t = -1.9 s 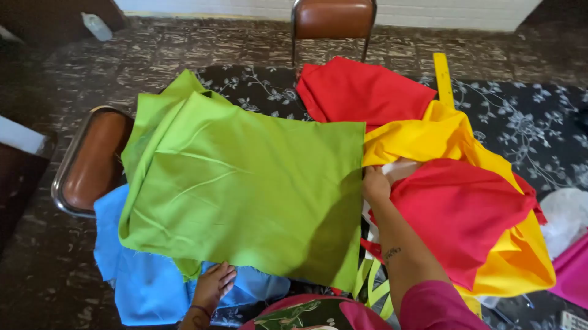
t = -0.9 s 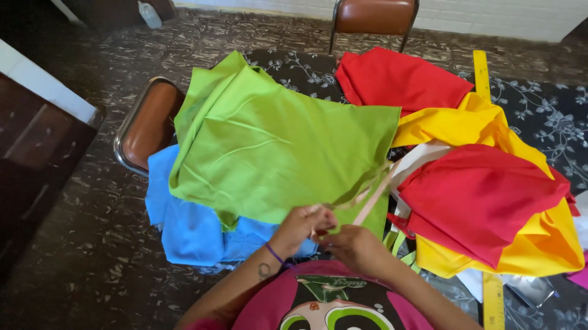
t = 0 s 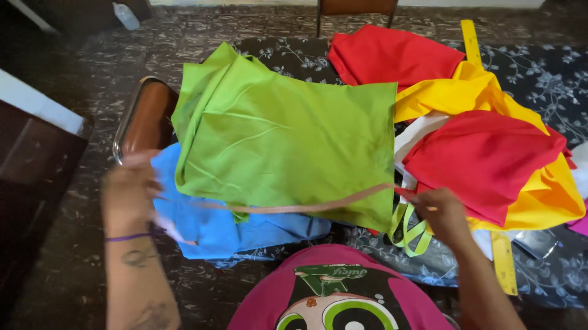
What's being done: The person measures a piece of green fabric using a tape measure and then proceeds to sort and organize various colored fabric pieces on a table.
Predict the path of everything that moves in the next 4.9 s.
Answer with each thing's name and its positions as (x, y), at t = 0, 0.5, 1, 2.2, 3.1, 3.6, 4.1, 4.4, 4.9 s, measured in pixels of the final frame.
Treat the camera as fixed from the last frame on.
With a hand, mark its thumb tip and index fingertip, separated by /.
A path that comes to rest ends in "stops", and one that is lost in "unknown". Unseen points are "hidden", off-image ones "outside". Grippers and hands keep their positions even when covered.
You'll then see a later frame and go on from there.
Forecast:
pink tape measure: (285, 209) (287, 214) (294, 206) (296, 206) (299, 207) (300, 207) (299, 207) (300, 207) (283, 189)
left hand: (145, 169)/(155, 155) (305, 222)/(304, 217) (279, 198)/(279, 200) (291, 200)/(291, 202) (291, 200)/(286, 200) (293, 201)/(287, 200) (294, 202)/(288, 199) (294, 201)/(289, 200) (310, 215)/(311, 214)
right hand: (412, 205)/(411, 201) (318, 224)/(316, 228) (381, 227)/(376, 228) (386, 222)/(388, 224) (389, 223)/(390, 223) (388, 224)/(390, 224) (389, 223)/(391, 224) (387, 224)/(389, 224) (359, 226)/(358, 221)

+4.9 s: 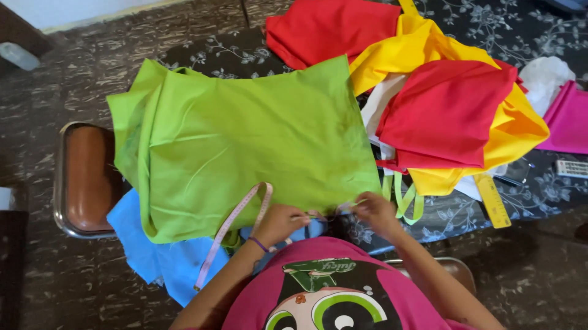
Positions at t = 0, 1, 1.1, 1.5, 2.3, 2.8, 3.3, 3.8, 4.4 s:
pink tape measure: (268, 197) (306, 221) (315, 214) (326, 200) (473, 108) stops
left hand: (307, 220)/(307, 217) (283, 220)/(283, 222) (312, 216)/(315, 207) (312, 208)/(309, 183) (252, 217)/(256, 222) (246, 216)/(246, 223) (245, 216)/(245, 224) (242, 214)/(243, 222) (238, 215)/(239, 221)
right hand: (358, 213)/(355, 208) (438, 170)/(433, 162) (369, 214)/(359, 194) (376, 181)/(369, 177) (371, 186)/(374, 178) (384, 198)/(397, 202) (388, 190)/(391, 193) (386, 193)/(384, 192) (382, 195)/(384, 196)

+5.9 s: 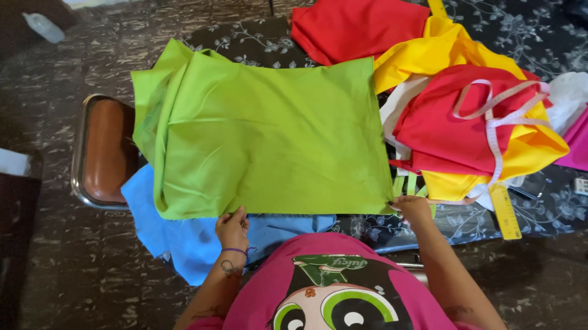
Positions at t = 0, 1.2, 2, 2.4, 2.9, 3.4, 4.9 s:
red fabric piece: (459, 119) (573, 27) (522, 94) (576, 41) outside outside outside
magenta fabric piece: (576, 145) (576, 145) (576, 145) (576, 145) (576, 145) (576, 145) outside
left hand: (243, 207)/(230, 215) (389, 161)/(373, 148) (429, 162)/(431, 160) (445, 144)/(450, 126) (389, 185)/(388, 175) (361, 221)/(372, 195) (442, 190)/(434, 151)
right hand: (392, 204)/(396, 202) outside (506, 124)/(512, 100) (531, 119)/(520, 89) (511, 134)/(538, 111) (498, 183)/(505, 175) outside

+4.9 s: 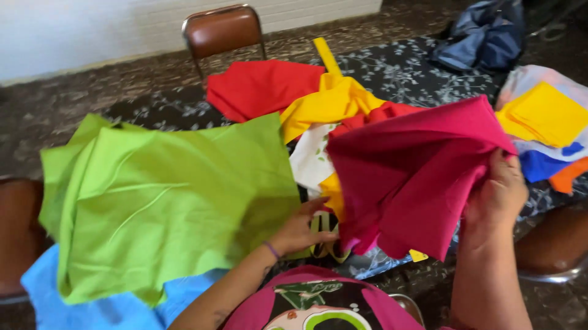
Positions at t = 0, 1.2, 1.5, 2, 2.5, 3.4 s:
magenta fabric piece: (418, 174) (373, 167) (377, 167) (371, 159) (370, 156) (393, 169)
left hand: (335, 236)/(329, 198) (303, 227)/(295, 209) (301, 226)/(296, 214) (333, 234)/(342, 222) (331, 170)/(325, 168) (327, 227)/(326, 211)
right hand: (496, 147)/(498, 150) (396, 194)/(395, 189) (375, 238)/(378, 250) (352, 201)/(356, 211) (382, 178)/(383, 164) (403, 216)/(420, 223)

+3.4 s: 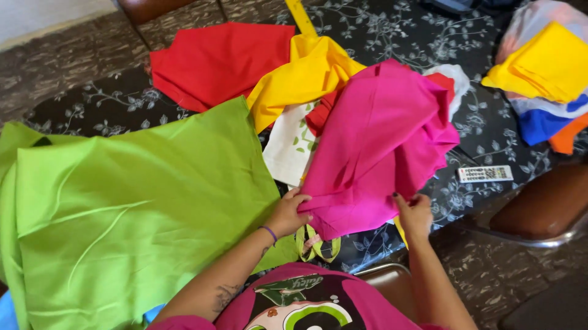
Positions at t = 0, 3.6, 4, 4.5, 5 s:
magenta fabric piece: (381, 147) (438, 63) stops
small folded yellow fabric: (544, 64) outside outside outside outside
left hand: (313, 218)/(311, 198) (292, 234)/(267, 210) (290, 233)/(282, 212) (273, 267)/(279, 258) (242, 249)/(243, 236)
right hand: (393, 195)/(411, 199) (542, 104)/(562, 99) (363, 219)/(362, 214) (288, 288)/(281, 288) (324, 251)/(319, 242)

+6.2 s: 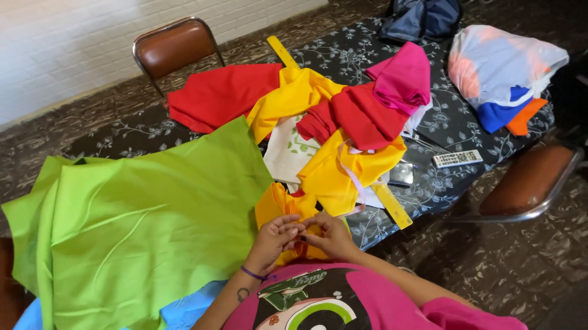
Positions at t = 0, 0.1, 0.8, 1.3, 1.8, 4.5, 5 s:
small folded yellow fabric: (287, 213) (286, 216) (290, 222) (292, 225) (304, 214) (364, 118) (364, 118)
orange fabric piece: (525, 117) (525, 117) (525, 117) (525, 117) (525, 117) outside hidden
left hand: (297, 230)/(299, 218) (296, 232)/(295, 222) (308, 257)/(293, 227) (293, 243)/(290, 241) (319, 248)/(319, 229) (289, 243)/(291, 227) (308, 241)/(292, 203)
right hand: (303, 235)/(302, 225) (306, 236)/(304, 227) (314, 239)/(309, 229) (314, 243)/(309, 233) (311, 229)/(314, 219) outside unknown

